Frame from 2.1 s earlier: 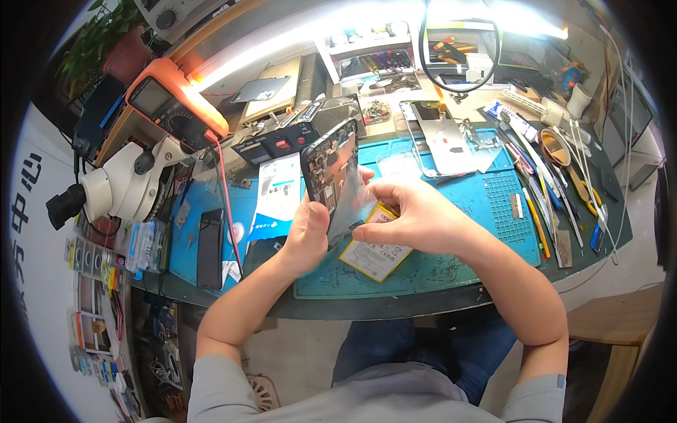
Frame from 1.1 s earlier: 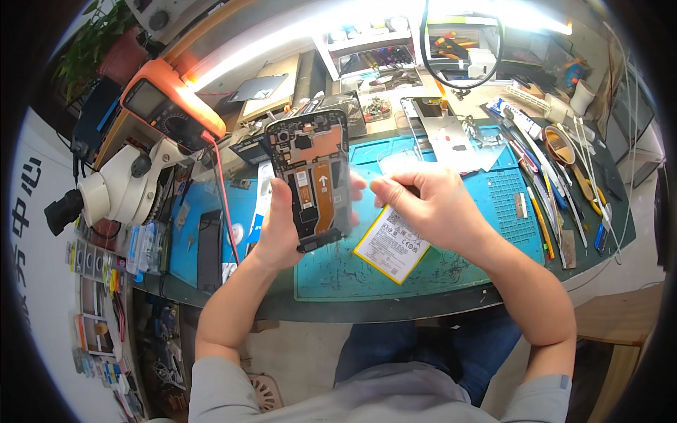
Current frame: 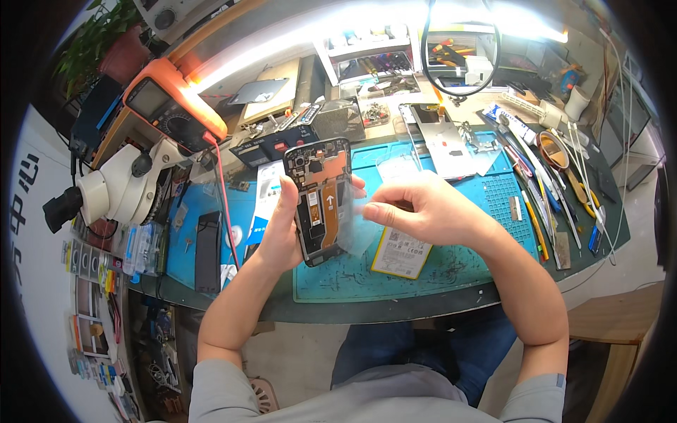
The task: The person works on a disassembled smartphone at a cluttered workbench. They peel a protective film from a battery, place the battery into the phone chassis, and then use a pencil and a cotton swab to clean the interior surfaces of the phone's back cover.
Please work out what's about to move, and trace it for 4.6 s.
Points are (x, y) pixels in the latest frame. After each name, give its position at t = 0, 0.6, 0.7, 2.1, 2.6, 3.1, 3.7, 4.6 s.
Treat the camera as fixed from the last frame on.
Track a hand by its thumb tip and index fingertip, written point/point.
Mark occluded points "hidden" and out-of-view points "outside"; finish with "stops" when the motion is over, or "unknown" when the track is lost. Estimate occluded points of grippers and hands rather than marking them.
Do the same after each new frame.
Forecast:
opened smartphone chassis: (320, 199) (271, 188) (268, 188) (333, 281) stops
yellow-edged phone battery: (402, 250) (402, 250) (402, 250) (387, 212) (383, 208) (381, 207) (379, 206) (370, 200)
clear plastic protective film: (358, 222) (341, 207) (341, 207) (363, 156) (369, 154) (366, 153) (365, 158) (375, 148)
left hand: (272, 173)/(345, 165) (214, 169)/(290, 147) (212, 168)/(287, 146) (351, 204)/(357, 200) (341, 195)/(348, 192) (341, 198)/(343, 193) (339, 194)/(337, 187) (337, 189)/(340, 168)
right hand: (369, 213)/(375, 218) (358, 208)/(369, 219) (358, 208)/(370, 219) (387, 210)/(383, 176) (386, 206)/(383, 169) (384, 205)/(382, 149) (383, 197)/(385, 167) (384, 192)/(389, 168)

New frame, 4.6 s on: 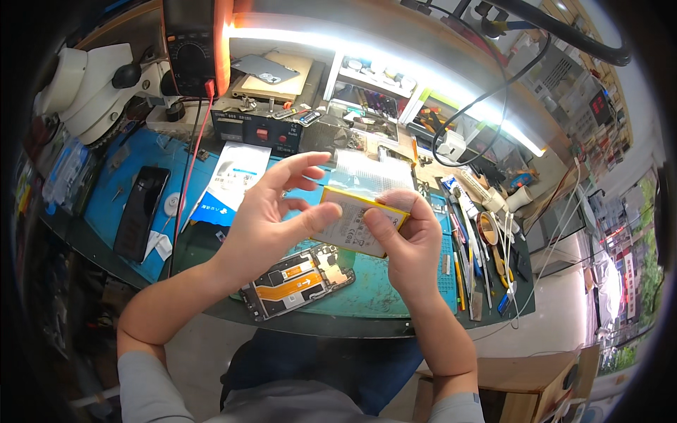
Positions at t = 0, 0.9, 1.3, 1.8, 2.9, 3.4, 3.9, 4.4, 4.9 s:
yellow-edged phone battery: (360, 222) (329, 207) (338, 223) (335, 210) (338, 209) (344, 219) stops
clear plastic protective film: (370, 178) (381, 176) (371, 187) (377, 193) (354, 203) hidden hidden hidden hidden
left hand: (329, 200)/(332, 181) (321, 193)/(329, 170) (341, 216)/(334, 187) (360, 234)/(336, 177) (347, 255)/(341, 148) (332, 256)/(345, 170) (328, 254)/(345, 173) stops
right hand: (365, 218)/(373, 199) (386, 204)/(400, 165) (376, 213)/(394, 164) (383, 214)/(397, 170) (369, 220)/(377, 180) (381, 222)/(384, 191) (366, 227)/(372, 189) (371, 236)/(368, 191) (371, 234)/(368, 188)

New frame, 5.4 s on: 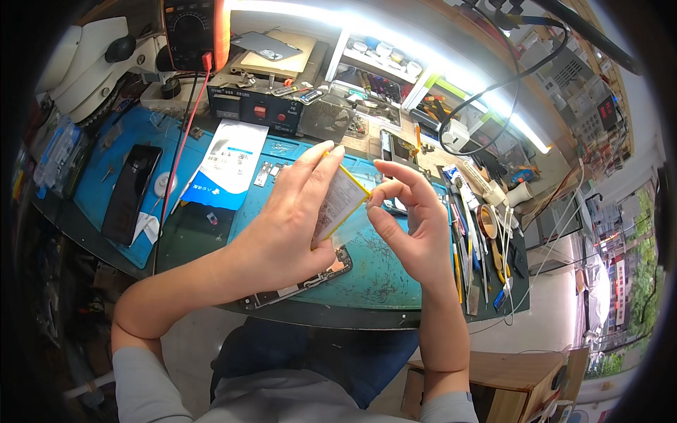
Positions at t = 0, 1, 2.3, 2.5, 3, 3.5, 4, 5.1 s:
yellow-edged phone battery: (341, 201) (336, 199) (343, 211) (348, 211) (343, 212) (332, 200) (325, 211) (309, 214)
clear plastic protective film: (352, 225) hidden hidden hidden hidden (347, 215) (329, 215) (313, 217)
left hand: (322, 240)/(340, 154) (319, 236)/(331, 150) (331, 254)/(345, 165) (328, 248)/(351, 164) (328, 248)/(350, 161) (305, 226)/(350, 155) (313, 171)/(342, 159) (304, 174)/(330, 168)
right hand: (370, 213)/(375, 166) (364, 217)/(372, 167) (360, 213)/(370, 173) (358, 213)/(368, 172) (357, 220)/(371, 167) (380, 209)/(369, 198) (352, 203)/(353, 199) (349, 198)/(354, 185)

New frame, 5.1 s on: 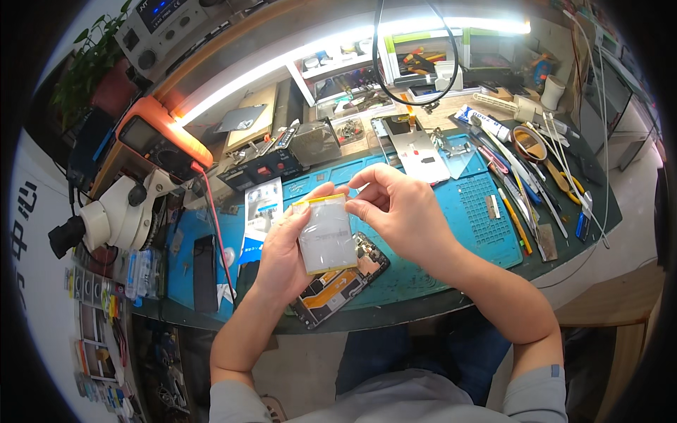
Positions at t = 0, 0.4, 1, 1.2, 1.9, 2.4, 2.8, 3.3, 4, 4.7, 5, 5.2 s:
yellow-edged phone battery: (326, 235) (313, 220) (307, 212) (308, 213) (316, 212) (326, 228) (333, 227) (333, 230) (334, 217) (333, 236) (339, 212) (345, 213)
clear plastic protective film: (331, 235) (319, 220) (314, 214) (315, 215) (323, 212) (331, 227) (338, 223) (337, 227) (339, 215) (336, 235) (342, 212) (346, 213)
left hand: (305, 205)/(330, 186) (288, 197)/(306, 172) (279, 194)/(294, 171) (279, 192)/(298, 172) (281, 192)/(307, 182) (298, 204)/(322, 200) (308, 207)/(329, 207) (306, 202)/(329, 205) (320, 215)/(328, 193) (321, 216)/(335, 209) (347, 223)/(332, 189) (351, 229)/(346, 190)
right hand: (351, 205)/(353, 191) (340, 207)/(339, 203) (344, 221)/(344, 197) (343, 221)/(344, 198) (349, 216)/(348, 197) (351, 203)/(353, 173) (357, 195)/(359, 173) (358, 199)/(353, 182) (365, 190)/(360, 168) (343, 209)/(346, 212) (357, 184)/(352, 189) (352, 187)/(349, 190)

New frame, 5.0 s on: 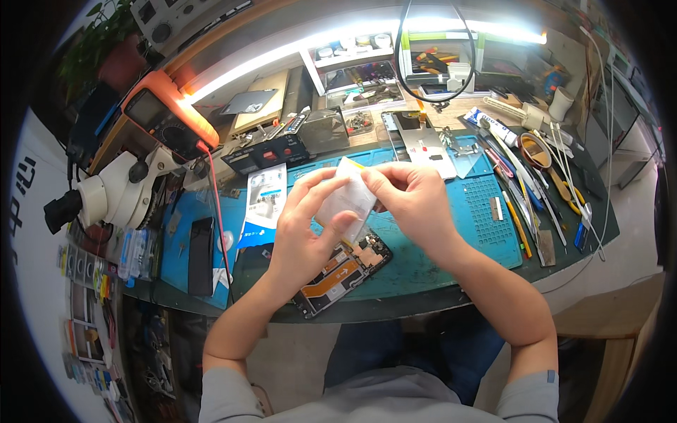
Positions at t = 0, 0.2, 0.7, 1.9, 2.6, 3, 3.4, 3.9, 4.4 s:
opened smartphone chassis: (341, 273) (341, 273) (341, 273) (341, 273) (341, 273) (341, 273) (341, 263) (339, 204) (338, 198)
yellow-edged phone battery: (347, 201) (354, 202) (361, 244) (471, 162) (265, 198) (273, 207) stops
clear plastic protective film: (349, 201) (353, 202) (359, 237) hidden hidden hidden hidden hidden hidden
left hand: (353, 213)/(340, 178) (357, 219)/(354, 179) (330, 228)/(351, 222) (366, 390)/(409, 379) outside (353, 412)/(378, 397) (332, 303)/(322, 240) (332, 210)/(340, 184) (294, 182)/(348, 178)
right hand: (367, 174)/(360, 179) (362, 176)/(357, 180) (347, 201)/(361, 213) (498, 174)/(505, 159) (299, 199)/(305, 192) (316, 185)/(316, 175) (357, 170)/(359, 161) (359, 181)/(351, 137) (347, 214)/(327, 182)

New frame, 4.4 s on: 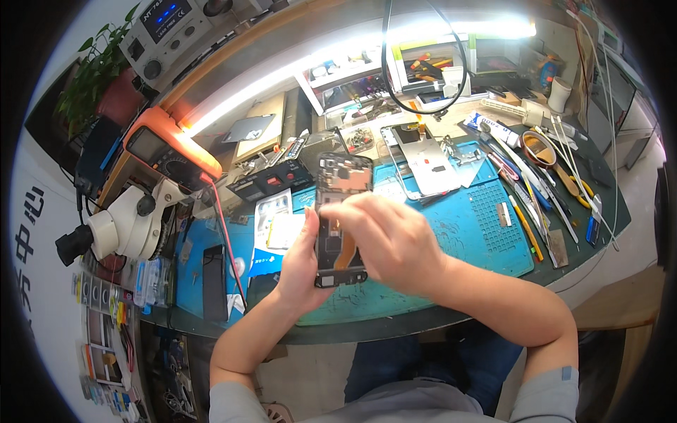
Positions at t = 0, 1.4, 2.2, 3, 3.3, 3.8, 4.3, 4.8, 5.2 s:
opened smartphone chassis: (343, 220) (304, 202) (320, 208) (335, 206) (335, 207) (330, 206) stops
left hand: (298, 208)/(351, 199) (260, 195)/(313, 169) (274, 203)/(330, 185) (330, 226)/(321, 181) (328, 218)/(329, 215) (328, 209)/(324, 219) (331, 210)/(327, 219) (332, 211)/(331, 218) (321, 202)/(320, 214)
right hand: (352, 236)/(328, 207) (352, 240)/(329, 225) (352, 215)/(339, 198) (344, 230)/(351, 225) (340, 234)/(350, 230) (338, 237)/(349, 233) (336, 229)/(346, 224) (339, 230)/(349, 227) (334, 237)/(340, 227)

